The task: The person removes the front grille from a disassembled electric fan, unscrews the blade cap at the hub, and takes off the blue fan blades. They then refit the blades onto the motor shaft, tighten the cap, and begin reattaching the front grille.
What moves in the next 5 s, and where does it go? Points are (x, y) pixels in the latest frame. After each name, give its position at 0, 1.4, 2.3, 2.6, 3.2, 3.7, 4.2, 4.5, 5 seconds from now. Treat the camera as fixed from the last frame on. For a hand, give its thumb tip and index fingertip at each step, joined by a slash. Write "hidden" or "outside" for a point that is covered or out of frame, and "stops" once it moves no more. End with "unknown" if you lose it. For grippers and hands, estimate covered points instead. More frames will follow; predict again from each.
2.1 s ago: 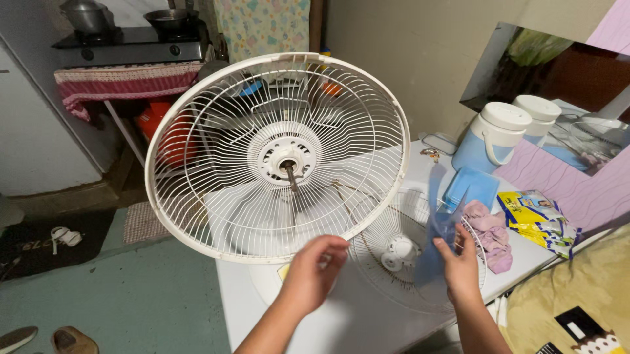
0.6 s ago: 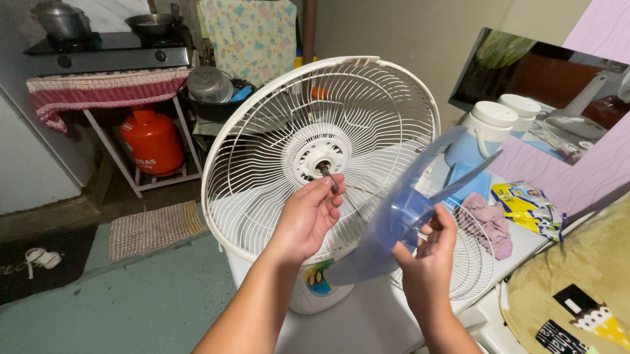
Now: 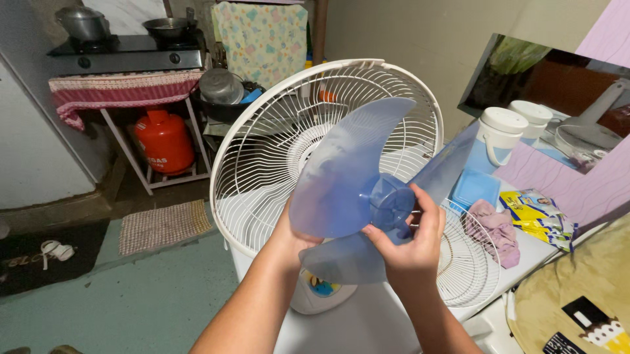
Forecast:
blue three-blade fan propeller: (384, 203) (423, 206) (414, 205) (407, 209) (395, 209) (392, 213) (394, 218) (380, 202) (377, 206)
left hand: (331, 172)/(348, 165) (329, 180)/(337, 180) (333, 179)/(339, 178) (338, 178)/(342, 178) (341, 177)/(345, 177) (342, 189)/(355, 194) (371, 232)/(380, 203) (353, 210)/(362, 193) (349, 205)/(351, 171)
right hand: (365, 230)/(413, 187) (405, 227)/(441, 193) (412, 225)/(419, 202) (419, 226)/(402, 216) (410, 217)/(383, 215) (411, 219)/(382, 218) (411, 217)/(375, 220) (414, 230)/(397, 230) (380, 246)/(404, 196)

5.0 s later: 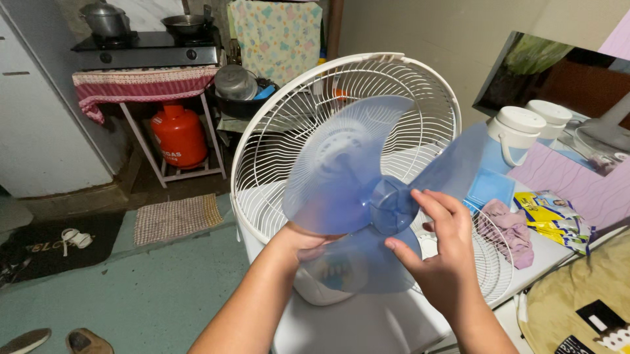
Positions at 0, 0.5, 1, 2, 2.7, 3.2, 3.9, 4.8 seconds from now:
blue three-blade fan propeller: (387, 205) (413, 238) (409, 241) (388, 202) (387, 194) (388, 196) (382, 197) (370, 182)
white desk fan body with rear grille: (342, 162) (342, 162) (342, 162) (349, 162) (358, 166) (359, 168) (358, 169) (346, 158)
left hand: (358, 203)/(361, 169) (394, 244)/(405, 238) (379, 238)/(394, 237) (338, 176)/(350, 179) (361, 188)/(373, 184) (372, 205)/(388, 186) (327, 183)/(357, 188) (302, 107)/(288, 64)
right hand: (388, 244)/(415, 194) (414, 267)/(438, 225) (408, 273)/(432, 226) (373, 227)/(409, 187) (369, 217)/(409, 177) (369, 221)/(409, 180) (363, 223)/(408, 180) (351, 203)/(391, 165)

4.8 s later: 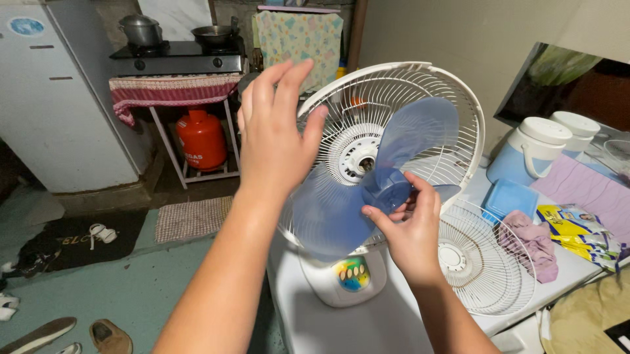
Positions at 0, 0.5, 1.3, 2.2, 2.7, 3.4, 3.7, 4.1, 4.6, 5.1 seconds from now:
blue three-blade fan propeller: (386, 190) (384, 185) (387, 185) (380, 178) (379, 172) (372, 173) (370, 172) (366, 171) (363, 168) (362, 165)
left hand: (321, 114)/(309, 72) (312, 110)/(320, 84) (335, 109)/(337, 90) (332, 110)/(335, 89) (332, 112)/(333, 87) (316, 108)/(313, 90) (341, 88)/(348, 62) (349, 92)/(368, 69) stops
right hand: (366, 210)/(408, 174) (363, 204)/(404, 169) (370, 205)/(412, 171) (362, 195)/(404, 157) (361, 192)/(402, 154) (382, 190)/(398, 157) (361, 200)/(386, 156) (359, 198)/(374, 155) (363, 195)/(366, 150) (366, 194)/(365, 149)

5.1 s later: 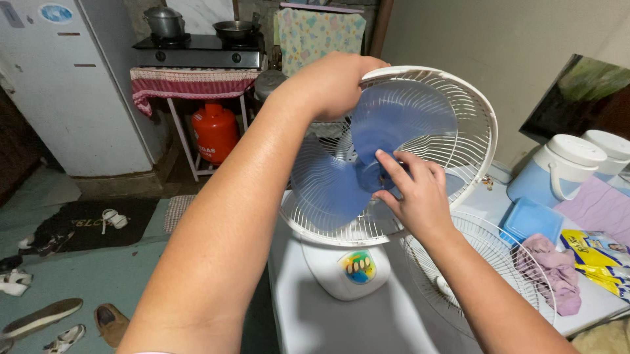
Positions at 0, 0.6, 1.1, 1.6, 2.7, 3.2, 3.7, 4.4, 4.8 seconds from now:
white round blade cap: hidden (437, 282) (437, 282) (437, 282) (415, 279) (411, 284) (407, 261) (397, 211) (379, 187)
white desk fan body with rear grille: (368, 161) (364, 161) (356, 156) (346, 149) (331, 150) (333, 153) (339, 156) (353, 158) (353, 158)
left hand: (364, 93)/(391, 72) (371, 76)/(370, 65) (353, 69)/(351, 60) (332, 158)/(341, 136) (343, 252)/(348, 241) (346, 254)/(352, 245) (346, 244)/(350, 236) (340, 208)/(343, 196) (324, 200)/(321, 184)
right hand: (377, 200)/(379, 154) (401, 198)/(406, 167) (412, 216)/(410, 192) (416, 228)/(415, 213) (408, 279)/(418, 264) (408, 283)/(414, 275) (399, 264)/(390, 250) (415, 205)/(390, 189) (364, 206)/(383, 174)

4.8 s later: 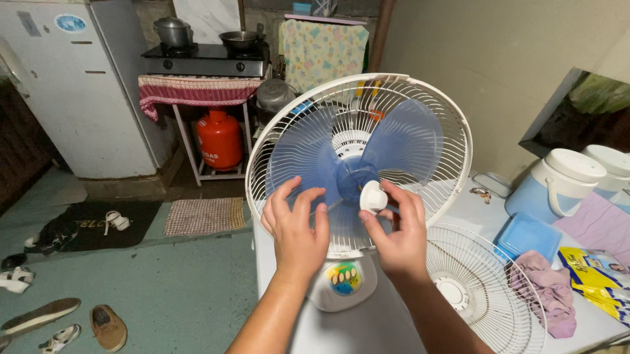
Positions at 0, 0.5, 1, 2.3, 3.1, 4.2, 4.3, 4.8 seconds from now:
white desk fan body with rear grille: (351, 167) (351, 167) (360, 166) stops
left hand: (323, 208)/(321, 193) (282, 186)/(248, 157) (289, 192)/(254, 161) (291, 194)/(254, 161) (296, 194)/(257, 160) (362, 205)/(373, 181) (361, 206)/(375, 181) (360, 207)/(369, 179)
right hand: (364, 215)/(383, 184) (358, 204)/(373, 188) (363, 199)/(379, 184) (363, 201)/(384, 185) (367, 201)/(391, 193) (364, 201)/(391, 212) (367, 206)/(393, 213) (363, 203)/(383, 194)

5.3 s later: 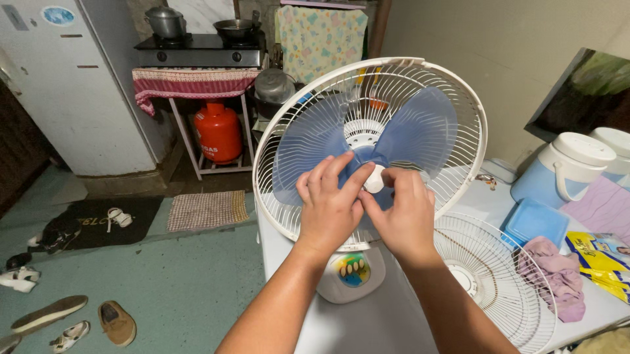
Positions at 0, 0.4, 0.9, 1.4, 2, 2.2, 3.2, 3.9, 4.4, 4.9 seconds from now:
right hand: (361, 194)/(384, 179) (360, 190)/(384, 196) (362, 187)/(382, 183) (361, 187)/(383, 187) (363, 187)/(383, 185) (361, 193)/(381, 176) (367, 190)/(368, 176) (370, 192)/(377, 175) (369, 192)/(377, 175) (366, 194)/(386, 172)

